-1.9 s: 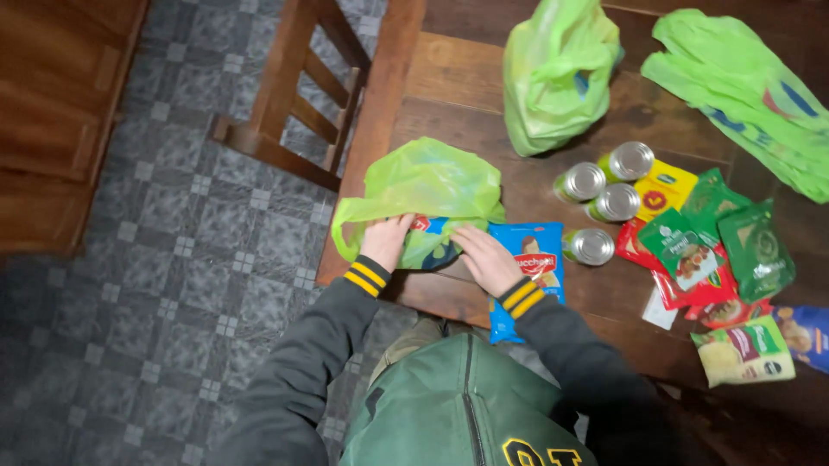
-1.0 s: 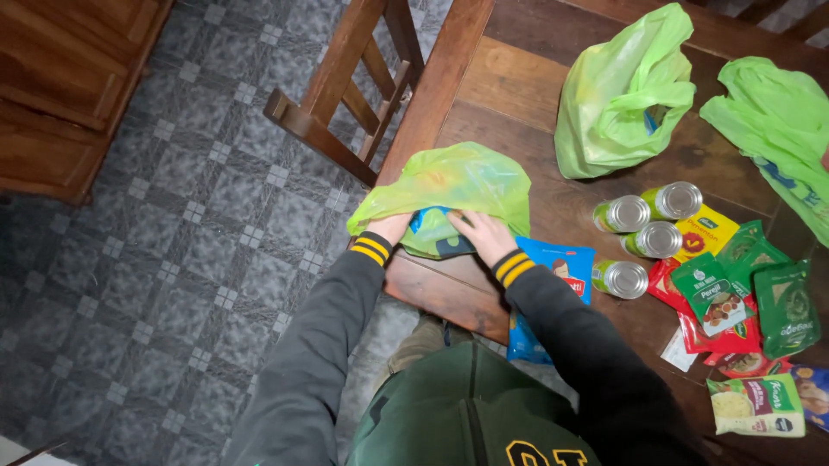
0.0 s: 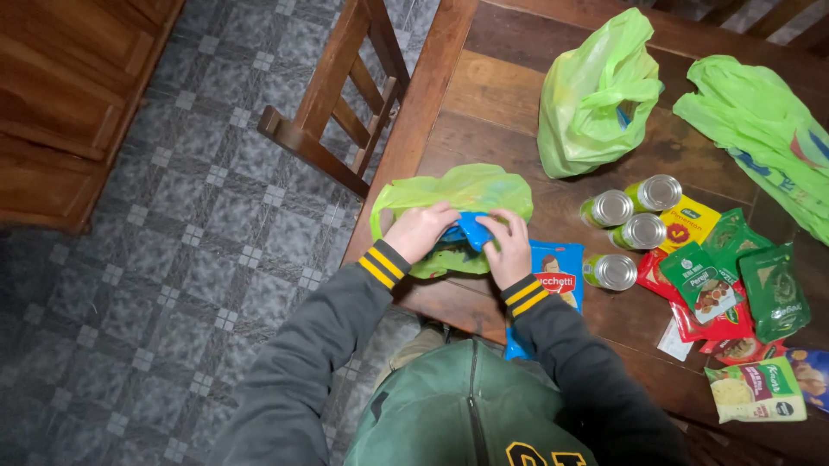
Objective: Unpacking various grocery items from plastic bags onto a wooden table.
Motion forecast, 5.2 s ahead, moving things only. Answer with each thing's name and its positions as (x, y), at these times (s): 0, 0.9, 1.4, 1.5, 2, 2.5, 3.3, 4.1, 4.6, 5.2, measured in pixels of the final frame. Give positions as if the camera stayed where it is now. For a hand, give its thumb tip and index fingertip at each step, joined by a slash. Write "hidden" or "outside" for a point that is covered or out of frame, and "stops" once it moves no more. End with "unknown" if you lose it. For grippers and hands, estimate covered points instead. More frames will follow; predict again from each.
yellow-green plastic bag: (456, 197) (441, 197) (437, 201) (437, 201) (437, 201) (437, 201) (437, 201) (451, 214) (454, 217) (459, 209)
blue Lucchetti pasta packet: (469, 230) (510, 246) outside outside (778, 338) (675, 317) (654, 296) (552, 280) stops
blue Lucchetti pasta packet: hidden hidden (486, 216) (486, 216) (486, 216) (486, 216) (486, 216) (437, 248) (435, 251) (442, 245)
left hand: (453, 225)/(457, 221) (415, 242)/(417, 207) (507, 305)/(538, 226) (524, 327)/(570, 271) (569, 300)/(574, 275) (541, 291)/(533, 268) (513, 281)/(515, 274) (421, 260)/(406, 252) (413, 252)/(405, 250) (444, 251)/(441, 257)
right hand: (487, 241)/(485, 214) (533, 204)/(528, 190) (581, 240)/(570, 240) (578, 255)/(572, 253) (674, 294)/(625, 278) (591, 314)/(593, 289) (589, 300)/(613, 275) (462, 279)/(462, 275) (457, 268)/(450, 260) (438, 263)/(440, 228)

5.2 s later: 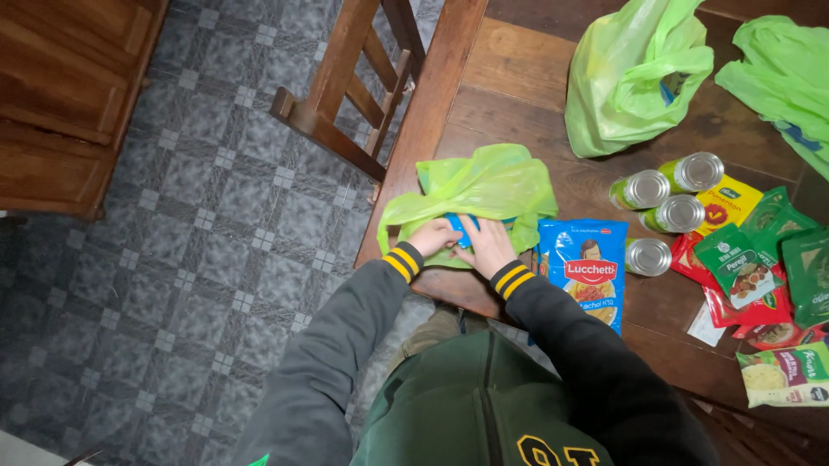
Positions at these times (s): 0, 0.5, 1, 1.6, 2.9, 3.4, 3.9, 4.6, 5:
yellow-green plastic bag: (477, 192) (482, 174) (451, 175) (444, 185) (462, 185) (462, 185) (462, 185) (447, 180) (443, 191)
blue Lucchetti pasta packet: (460, 229) (502, 208) (512, 210) (586, 163) (672, 303) (682, 294) (663, 289) outside outside
left hand: (461, 234)/(457, 240) (448, 185)/(448, 167) (419, 159)/(413, 150) (423, 175)/(413, 177) (556, 208)/(580, 234) (585, 249)/(586, 215) (568, 258)/(555, 224) (380, 203)/(351, 189) (388, 193)/(390, 183)
right hand: (456, 249)/(458, 213) (517, 213)/(501, 190) (549, 218)/(531, 202) (635, 169)/(641, 155) (671, 324)/(646, 314) (647, 353)/(634, 329) (634, 375)/(616, 321) (523, 164)/(518, 145) (500, 191)/(506, 171)

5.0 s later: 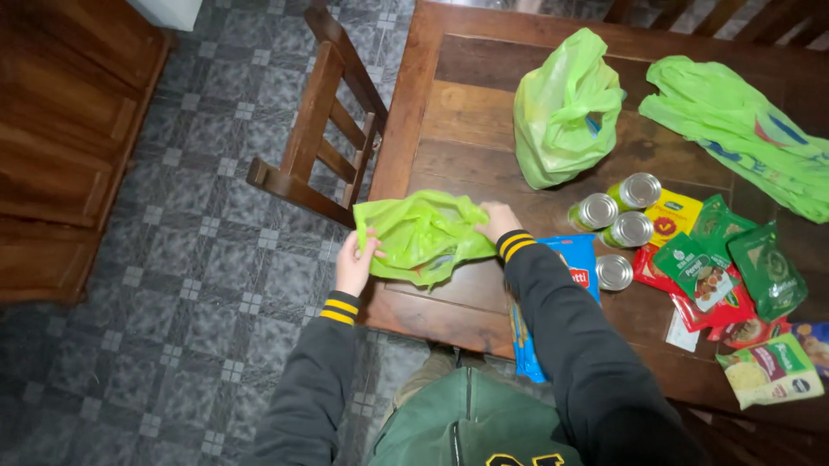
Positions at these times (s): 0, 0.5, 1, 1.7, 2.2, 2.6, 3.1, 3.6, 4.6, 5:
yellow-green plastic bag: (425, 236) (461, 215) (624, 273) (754, 363) (735, 339) (693, 316) (670, 304) (660, 295) (714, 342) (724, 312)
left hand: (373, 241)/(374, 232) (367, 205)/(374, 178) (513, 212)/(522, 196) (778, 391)/(790, 382) (679, 307)/(702, 293) (555, 227)/(567, 208) (520, 213)/(527, 200) (697, 386)/(786, 341) (578, 266)/(584, 262) (577, 251)/(583, 245)
right hand: (477, 230)/(480, 212) (541, 218)/(552, 198) (733, 301)/(801, 280) outside outside outside outside (753, 392)/(764, 369) (788, 387)/(791, 374) (793, 347)/(794, 337)

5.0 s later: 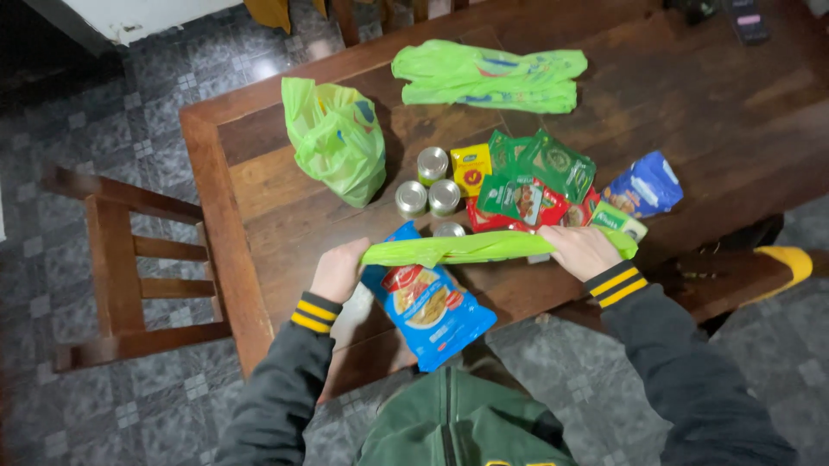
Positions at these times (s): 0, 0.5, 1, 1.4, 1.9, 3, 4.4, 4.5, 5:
yellow-green plastic bag: (486, 247) (430, 120) (475, 69) (475, 87) stops
green plastic bag with logo: (337, 138) (337, 138) (337, 138) (337, 138) (337, 138) (301, 145) (336, 171) (333, 172) (297, 193)
silver and purple packet: hidden hidden hidden hidden hidden hidden (350, 189) (346, 182) (321, 202)
small blue food packet: hidden hidden hidden hidden hidden hidden hidden (327, 154) (286, 204)
left hand: (365, 259)/(366, 252) (380, 247)/(364, 230) (377, 302)/(377, 292) (378, 319)/(382, 310) (380, 271)/(378, 260) (293, 295)/(289, 281) (319, 166)/(325, 161) (285, 149)/(288, 149) (203, 201)/(215, 204)
right hand: (551, 243)/(547, 236) (542, 117)/(535, 103) (514, 61)/(506, 47) (462, 123)/(466, 94) (442, 125)/(444, 98) (297, 215)/(295, 201) (379, 243)/(375, 230) (396, 237)/(392, 227) (382, 218)/(380, 202)

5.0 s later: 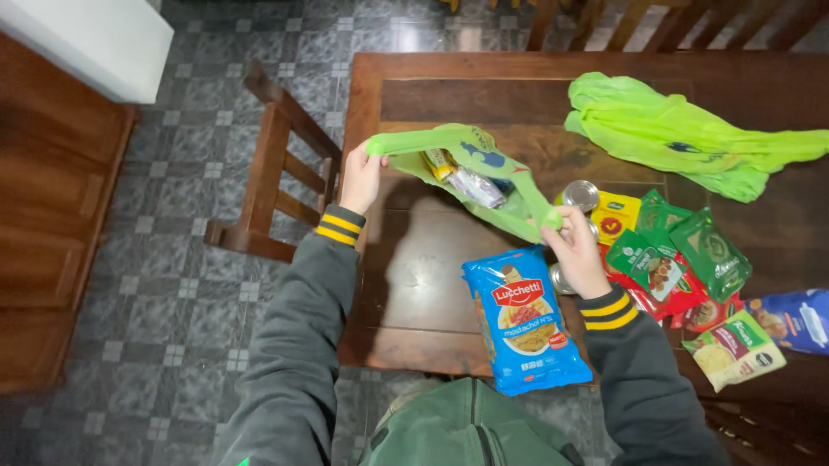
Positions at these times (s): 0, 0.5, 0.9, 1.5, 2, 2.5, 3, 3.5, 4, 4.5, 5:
green plastic bag with logo: (469, 175) (402, 230) (379, 274) (357, 278) (335, 291) (334, 284) (341, 293) (353, 286) (355, 276) (347, 271) (324, 283)
silver and purple packet: (477, 189) (434, 235) (409, 272) (404, 262) (403, 267) (401, 273) (385, 280) (454, 195) (480, 203) (468, 203) (490, 205)
yellow Presto Pronta packet: (440, 163) (368, 233) (344, 301) (349, 305) (349, 305) (349, 305) (349, 305) (349, 305) (349, 305) (349, 305) (360, 307)
small blue food packet: (461, 182) (405, 220) (362, 271) (346, 277) stops
left hand: (381, 148)/(388, 155) (316, 223)/(328, 205) (314, 321)/(310, 286) (325, 348)/(315, 309) (335, 340)/(329, 301) (330, 340)/(325, 303) (330, 338)/(323, 301) (322, 337)/(311, 305) (316, 339)/(302, 308) (318, 333)/(301, 304) (322, 346)/(310, 315)
right hand: (543, 231)/(547, 215) (516, 233)/(507, 217) (499, 246)/(493, 230) (444, 282)/(423, 272) (412, 290)/(389, 285) (386, 248)/(383, 236) (395, 268)/(388, 264) (476, 181)/(460, 175) (492, 194)/(488, 184) (464, 214)/(456, 173) (368, 324)/(364, 310)

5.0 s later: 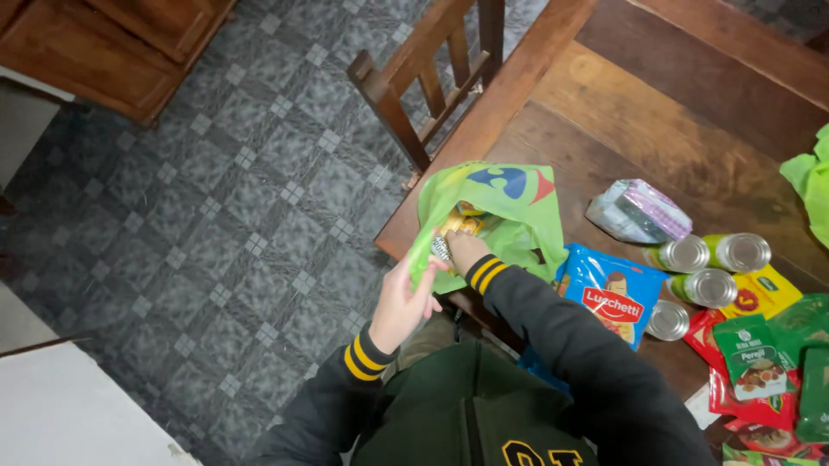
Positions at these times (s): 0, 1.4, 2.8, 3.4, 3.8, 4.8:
yellow Presto Pronta packet: (451, 236) (468, 225) (611, 242) (637, 245) stops
small blue food packet: (487, 213) (487, 213) (487, 213) (487, 213) (493, 206) (474, 228)
left hand: (432, 267)/(432, 230) (425, 266)/(431, 233) (446, 254)/(447, 216) (449, 249)/(438, 206) (437, 247)/(439, 210) (436, 246)/(438, 207)
right hand: (446, 255)/(449, 239) (476, 221)/(475, 213) (631, 246)/(633, 242) (509, 258)/(505, 243) (530, 207)/(538, 196) (504, 220)/(493, 213)

